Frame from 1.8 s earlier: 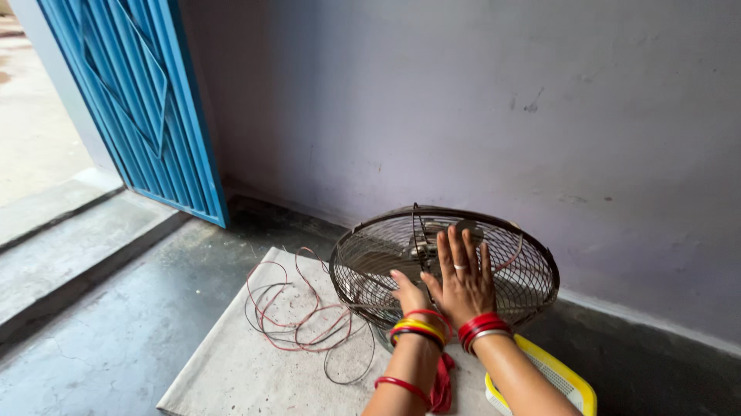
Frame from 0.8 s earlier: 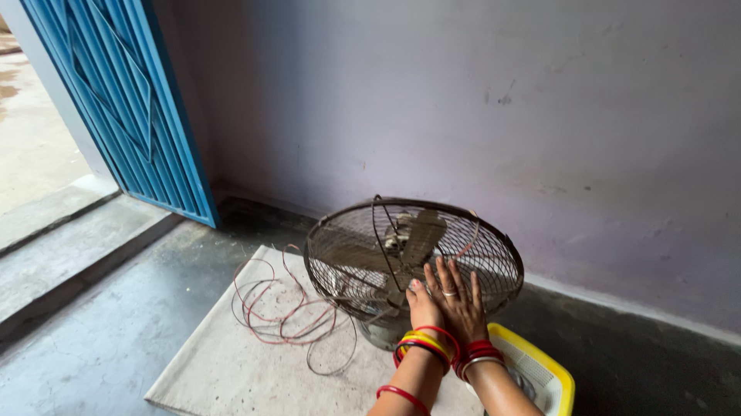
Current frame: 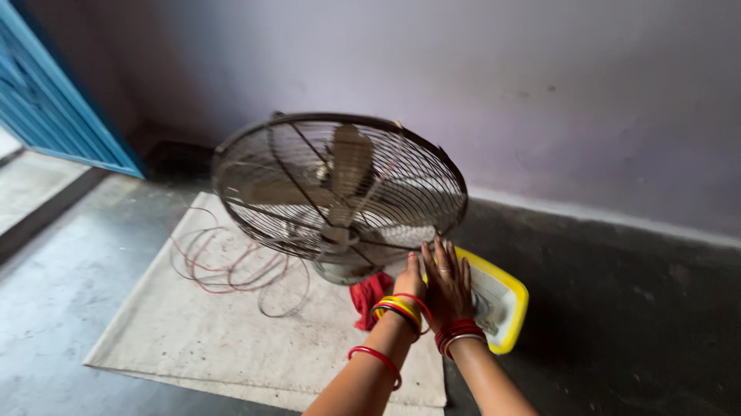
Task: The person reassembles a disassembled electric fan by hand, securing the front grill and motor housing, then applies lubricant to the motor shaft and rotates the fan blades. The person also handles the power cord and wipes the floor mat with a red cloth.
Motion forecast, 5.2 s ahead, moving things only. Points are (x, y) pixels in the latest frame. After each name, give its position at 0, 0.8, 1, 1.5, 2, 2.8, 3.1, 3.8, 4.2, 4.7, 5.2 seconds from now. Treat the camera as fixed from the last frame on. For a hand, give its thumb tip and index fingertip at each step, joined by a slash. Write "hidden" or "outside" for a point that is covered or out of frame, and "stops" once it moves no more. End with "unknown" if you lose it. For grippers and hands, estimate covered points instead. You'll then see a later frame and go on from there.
metal table fan: (342, 196) (342, 196) (342, 196) (342, 196) (342, 196) (306, 234) (282, 249) (253, 257) (235, 255) (217, 257) (206, 257)
white oil bottle with red nozzle: hidden hidden (433, 306) (421, 290) (416, 228) (380, 173) (345, 170) (300, 167) (292, 157) (299, 160) (298, 163)
left hand: (410, 253)/(422, 262) (401, 298)/(399, 293) (397, 298)/(396, 294) (386, 284)/(385, 277) (401, 178)/(390, 152) (266, 176)/(274, 187) (243, 190)/(242, 212) (214, 251)/(210, 203) (207, 253)/(212, 210) (198, 257)/(204, 211) (198, 256)/(204, 212)
right hand: (418, 282)/(427, 244) (428, 311)/(420, 284) (446, 312)/(442, 289) (414, 297)/(422, 279) (404, 246)/(421, 218) (377, 179)/(395, 161) (345, 169)/(360, 152) (298, 169)/(312, 148) (287, 164)/(299, 139) (292, 163)/(306, 143) (295, 164)/(308, 146)

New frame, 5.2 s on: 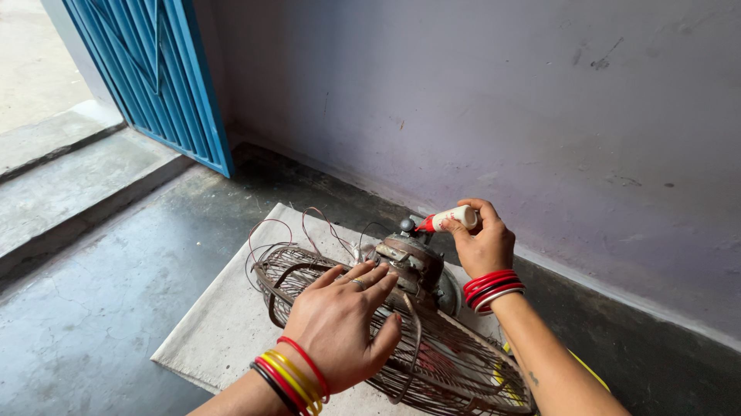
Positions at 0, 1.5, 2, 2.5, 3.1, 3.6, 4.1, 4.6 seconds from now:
white oil bottle with red nozzle: (448, 220) (424, 243) (415, 248) (463, 227) (464, 229) (426, 256) (431, 232) (477, 240)
left hand: (394, 321)/(389, 268) (383, 248)/(374, 247) (381, 252)/(372, 249) (390, 264)/(384, 262) (396, 266)/(387, 269) (386, 257)/(392, 239) (408, 277)/(405, 272) (399, 269)/(393, 249)
right hand: (445, 220)/(462, 205) (451, 228)/(431, 231) (442, 235)/(425, 237) (487, 224)/(466, 229) (466, 228)/(478, 223) (448, 239)/(428, 257) (466, 224)/(422, 230) (484, 250)/(492, 244)

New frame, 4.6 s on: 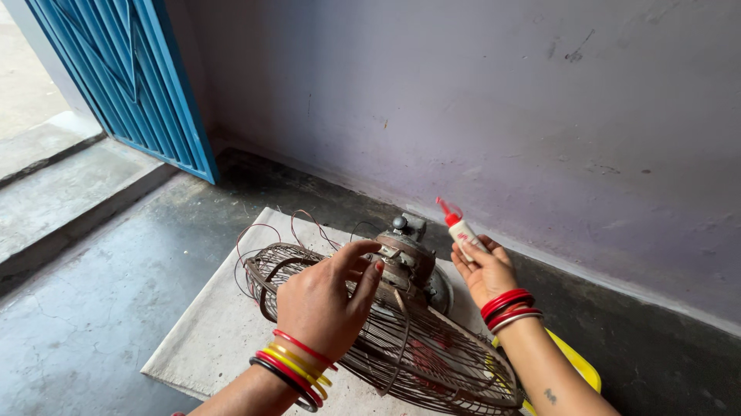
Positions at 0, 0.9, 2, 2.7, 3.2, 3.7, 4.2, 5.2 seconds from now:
metal table fan: (386, 315) (387, 311) (385, 313) (382, 314) (382, 312) (379, 315) (385, 317) (487, 284)
white oil bottle with red nozzle: (462, 233) (437, 221) (454, 230) (461, 237) (458, 235) (435, 237) (429, 234) (583, 310)
left hand: (380, 265)/(374, 246) (371, 253)/(367, 235) (359, 249)/(352, 234) (356, 248)/(348, 233) (358, 248)/(351, 234) (348, 243)/(354, 225) (363, 247)/(364, 225) (525, 206)/(497, 228)
right hand: (468, 243)/(476, 236) (437, 231)/(448, 213) (455, 238)/(468, 222) (464, 245)/(475, 232) (460, 243)/(473, 229) (451, 241)/(448, 231) (436, 240)/(443, 226) (558, 317)/(560, 306)

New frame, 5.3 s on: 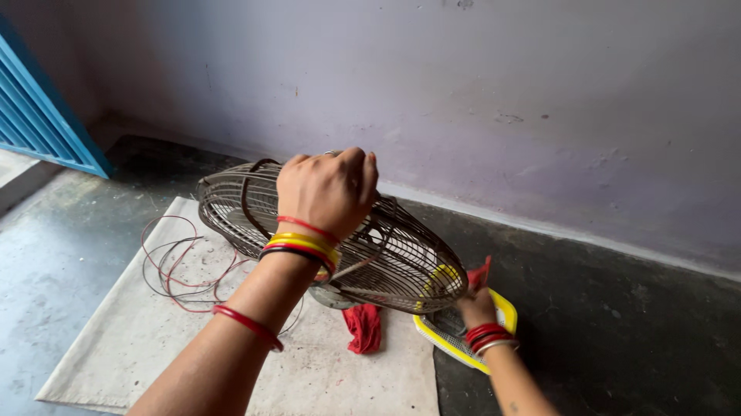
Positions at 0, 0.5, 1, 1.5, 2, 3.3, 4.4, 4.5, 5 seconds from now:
metal table fan: (336, 238) (348, 231) (349, 229) (330, 230) (313, 230) (265, 246) (228, 237) (222, 237) (211, 235)
white oil bottle with red nozzle: (476, 281) (442, 328) (427, 338) stops
left hand: (372, 159)/(356, 181) (385, 165)/(374, 167) (389, 221)/(365, 173) (295, 264)/(305, 273) (304, 262)/(305, 271) (246, 239)/(250, 230) (169, 250)/(177, 162) (157, 253)/(164, 164) (199, 245)/(155, 191)
right hand: (453, 290)/(459, 279) (430, 336)/(443, 320) (447, 297)/(463, 279) (376, 216)/(389, 151) (318, 198)/(328, 161) (288, 191)/(294, 142) (324, 189)/(321, 194) (317, 193)/(313, 196) (356, 236)/(351, 232)

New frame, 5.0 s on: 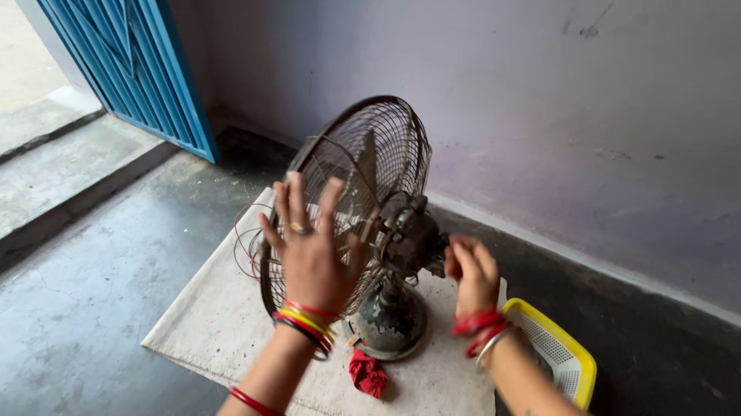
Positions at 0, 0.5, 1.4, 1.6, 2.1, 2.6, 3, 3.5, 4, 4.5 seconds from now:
red and black power cord: (247, 245) (247, 245) (481, 258) (571, 277) (620, 363) (511, 267) (456, 186) (497, 293) (463, 323) (463, 355)
left hand: (348, 236)/(332, 183) (413, 286)/(413, 245) (456, 275)/(454, 284) (502, 291)/(491, 295) (436, 282)/(429, 289) (384, 228)/(382, 229) (376, 206)/(384, 202) (384, 229)/(386, 209) (433, 303)/(432, 301) (430, 366)/(413, 319)
right hand: (461, 250)/(454, 245) (401, 299)/(409, 297) (460, 318)/(451, 311) (498, 285)/(506, 276) (467, 270)/(472, 276) (469, 223)/(467, 231) (450, 180)/(453, 189) (427, 278)/(427, 283) (421, 334)/(421, 325) (421, 327)/(407, 322)

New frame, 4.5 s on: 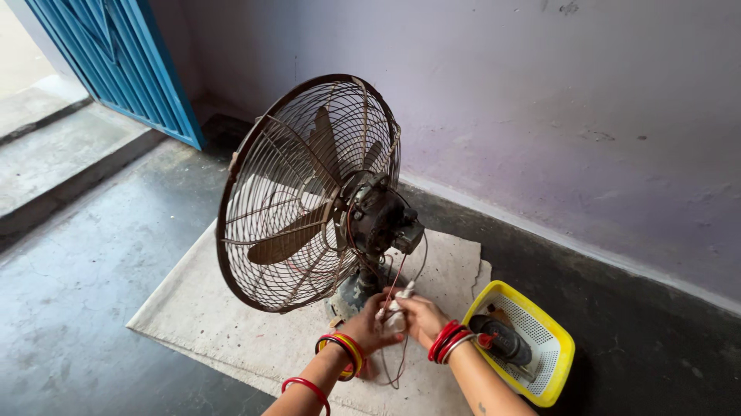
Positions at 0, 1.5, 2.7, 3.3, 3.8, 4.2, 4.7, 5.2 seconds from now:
red and black power cord: (397, 306) (345, 282) (316, 278) (340, 294) (346, 296) (278, 278) (236, 274) (232, 297)
left hand: (405, 337)/(392, 293) (334, 298)/(333, 292) (326, 264)/(338, 245) (356, 266)/(363, 244) (374, 290)/(382, 291) (282, 290)/(268, 305) (222, 245)/(225, 259) (250, 251)/(254, 251)
right hand: (400, 302)/(387, 298) (370, 264)/(373, 275) (384, 211)/(376, 220) (417, 216)/(412, 220) (422, 223)/(412, 222) (372, 229)/(366, 227) (313, 252)/(309, 249) (322, 239)/(314, 243)

